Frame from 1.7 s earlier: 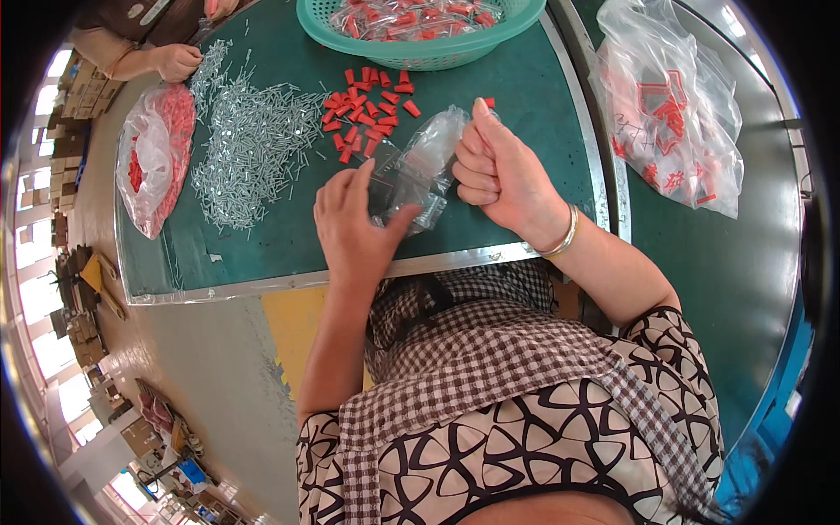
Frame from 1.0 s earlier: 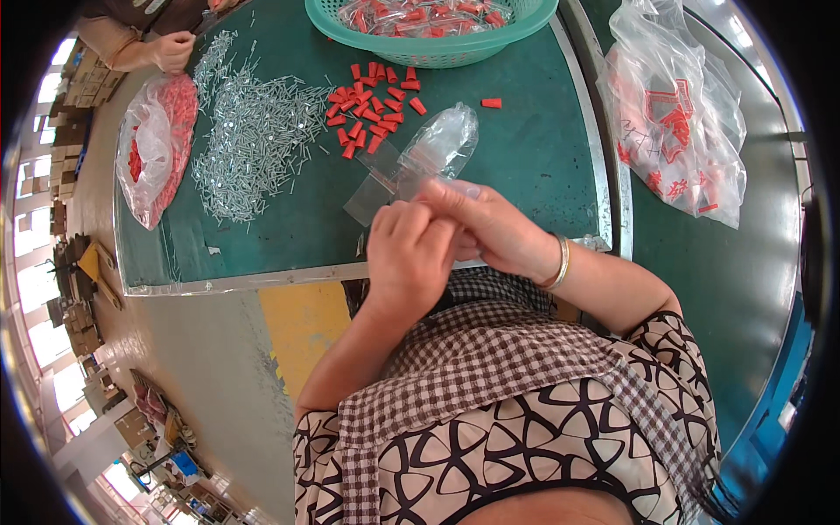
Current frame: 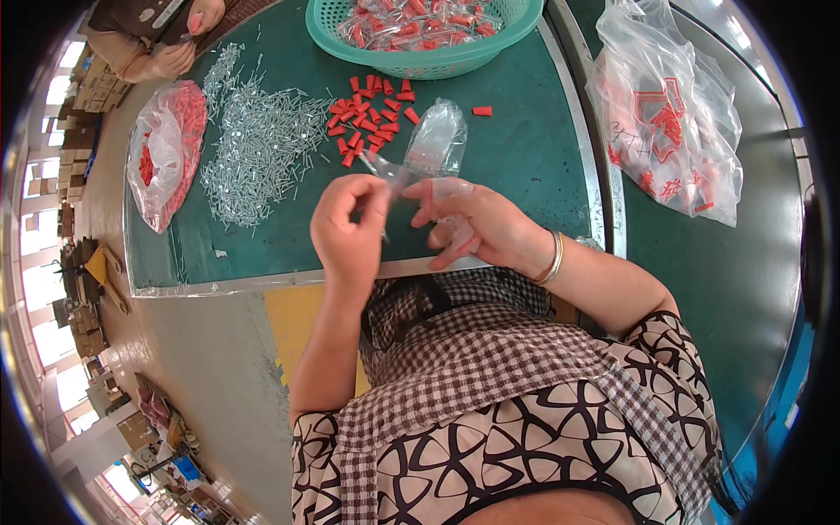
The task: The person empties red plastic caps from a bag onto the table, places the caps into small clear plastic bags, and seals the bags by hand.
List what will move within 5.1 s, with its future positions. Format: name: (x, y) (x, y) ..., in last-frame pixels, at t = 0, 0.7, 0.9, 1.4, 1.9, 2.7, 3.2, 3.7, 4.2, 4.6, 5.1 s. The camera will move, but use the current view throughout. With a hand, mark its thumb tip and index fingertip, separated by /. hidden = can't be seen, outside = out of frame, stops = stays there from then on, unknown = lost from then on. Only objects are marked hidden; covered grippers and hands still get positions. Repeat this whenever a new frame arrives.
folded bunch of clear plastic bags: (453, 210) (470, 175) (476, 186) (483, 176) (448, 208) (476, 294) (484, 322) (482, 277) (499, 293) (492, 253) (510, 266)
small clear plastic bag: (379, 165) (379, 165) (377, 171) (455, 231) hidden hidden hidden hidden hidden hidden hidden
left hand: (389, 193)/(388, 189) (444, 229)/(450, 213) (386, 192)/(381, 180) (435, 246)/(436, 246) (476, 316)/(474, 309) (456, 369)/(452, 363) (405, 299)/(405, 303) (428, 301)/(429, 291) (441, 275)/(442, 268) (442, 266)/(445, 259) (424, 277)/(434, 270)
right hand: (433, 196)/(413, 196) (456, 164)/(441, 170) (462, 175)/(457, 180) (469, 170)/(475, 187) (437, 217)/(410, 228) (478, 294)/(481, 289) (477, 331)/(468, 317) (471, 287)/(471, 293) (492, 295)/(480, 286) (468, 250)/(487, 266) (495, 260)/(489, 256)

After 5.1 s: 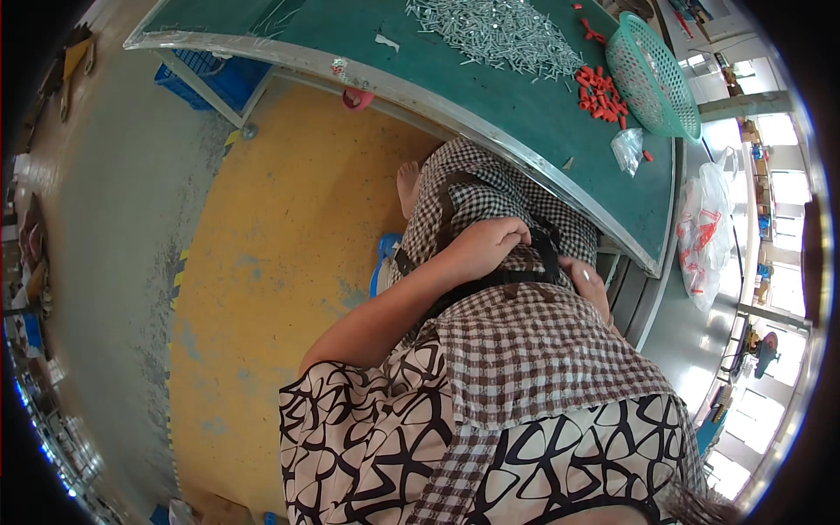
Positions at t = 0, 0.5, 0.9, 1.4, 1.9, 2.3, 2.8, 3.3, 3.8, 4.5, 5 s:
stack of small clear plastic bags: (627, 150) (627, 150) (555, 53) (567, 60) (640, 164) (651, 159) (687, 173) (671, 157) (639, 167) (666, 177) (666, 177)
folded bunch of clear plastic bags: (585, 276) (592, 254) (654, 185) (663, 173) (661, 192) (672, 189) (694, 204) (687, 181) (653, 177) stops
left hand: (520, 241)/(527, 241) (545, 209)/(548, 204) (580, 67)/(548, 28) (580, 55)/(563, 52) (648, 150)/(640, 155) (663, 167)/(660, 146) (671, 161)/(673, 157) (628, 128)/(627, 115) (621, 166)/(617, 156) (632, 88)/(634, 99) (651, 205)/(659, 193)
right hand: (578, 263)/(562, 262) (574, 244)/(575, 266) (636, 167)/(637, 202) (649, 160)/(643, 163) (651, 187)/(662, 162) (668, 176)/(660, 176) (689, 198)/(686, 192) (689, 163)/(682, 190) (651, 175)/(651, 168) (674, 157)/(676, 189) (657, 148)/(639, 133)

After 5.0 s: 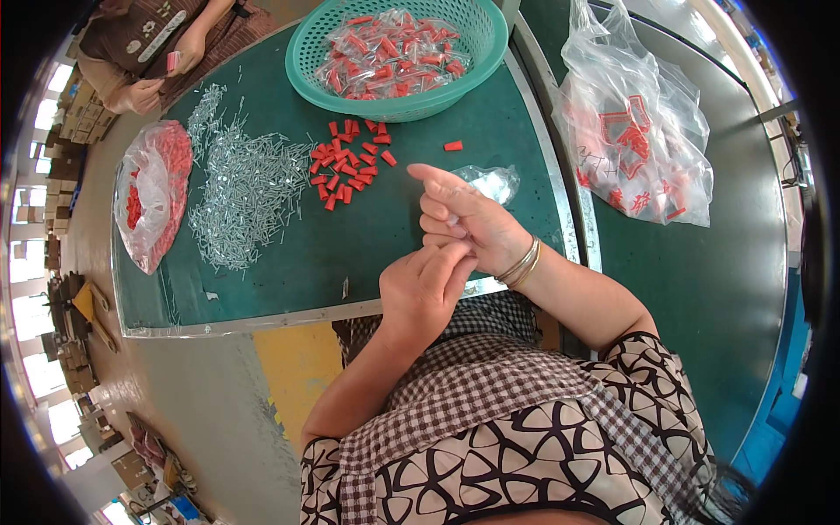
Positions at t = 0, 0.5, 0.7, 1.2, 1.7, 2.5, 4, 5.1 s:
folded bunch of clear plastic bags: (454, 220) (463, 231) (457, 237) (443, 250) (456, 213) (466, 205) (419, 269) (453, 228)
small clear plastic bag: hidden hidden hidden (408, 250) (411, 221) (420, 228) (391, 240) (402, 228)
left hand: (464, 256)/(459, 244) (458, 247)/(463, 237) (438, 228)/(439, 224) (357, 201)/(369, 173) (409, 233)/(400, 207) (405, 231)/(405, 229) (380, 239)/(368, 200) (405, 241)/(387, 215)
right hand: (435, 183)/(409, 182) (463, 165)/(476, 213) (456, 166)/(445, 187) (403, 266)/(407, 251) (423, 225)/(424, 231) (430, 215)/(429, 229) (413, 263)/(406, 249) (417, 242)/(431, 235)

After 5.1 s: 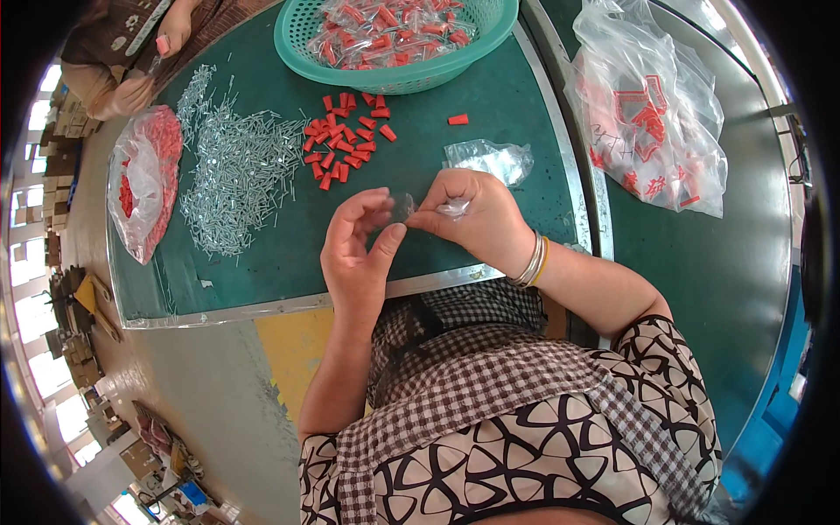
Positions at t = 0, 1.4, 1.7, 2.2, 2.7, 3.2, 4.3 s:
folded bunch of clear plastic bags: (454, 207) (445, 230) (438, 249) (441, 246) (443, 232) (438, 237) (444, 227)
small clear plastic bag: (399, 209) (395, 222) (403, 245) (406, 247) (409, 239) (415, 241) (410, 231)
left hand: (402, 222)/(382, 194) (384, 227)/(380, 224) (390, 244)/(387, 238) (392, 248)/(391, 244) (387, 250)/(384, 238) (406, 256)/(405, 245) (264, 180)/(255, 168)
right hand: (416, 224)/(430, 216) (424, 237)/(411, 204) (420, 273)/(381, 224) (419, 278)/(394, 233) (414, 269)/(404, 229) (410, 284)/(393, 238) (415, 262)/(398, 224)

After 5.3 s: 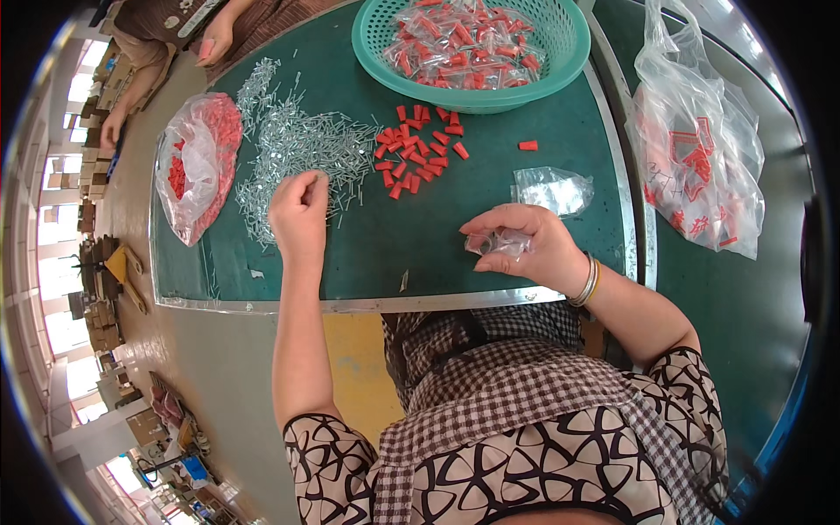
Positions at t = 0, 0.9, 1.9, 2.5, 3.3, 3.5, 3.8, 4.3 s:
pinch of small metal nails: hidden hidden hidden (350, 186) (458, 233) (483, 246) (482, 249) hidden
left hand: (321, 180)/(320, 177) (342, 171)/(341, 166) (333, 169)/(333, 164) (351, 178)/(352, 175) (447, 240)/(454, 223) (401, 233)/(404, 219) (458, 263)/(471, 247) (467, 264)/(468, 252)

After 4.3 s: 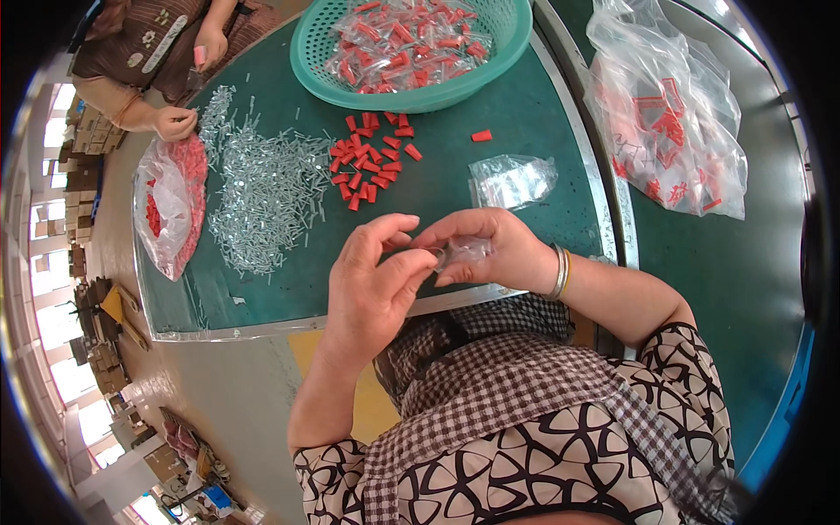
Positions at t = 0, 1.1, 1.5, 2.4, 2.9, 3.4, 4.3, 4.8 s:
pinch of small metal nails: hidden hidden hidden (313, 199) (434, 253) hidden hidden hidden
red plastic cap: hidden hidden hidden hidden hidden (370, 197) (435, 251) (441, 247)
left hand: (429, 268)/(427, 257) (317, 222)/(317, 211) (318, 226)/(325, 214) (329, 215)/(324, 213) (423, 261)/(421, 250) (377, 202)/(367, 189) (436, 262)/(433, 243) (348, 213)/(345, 203)

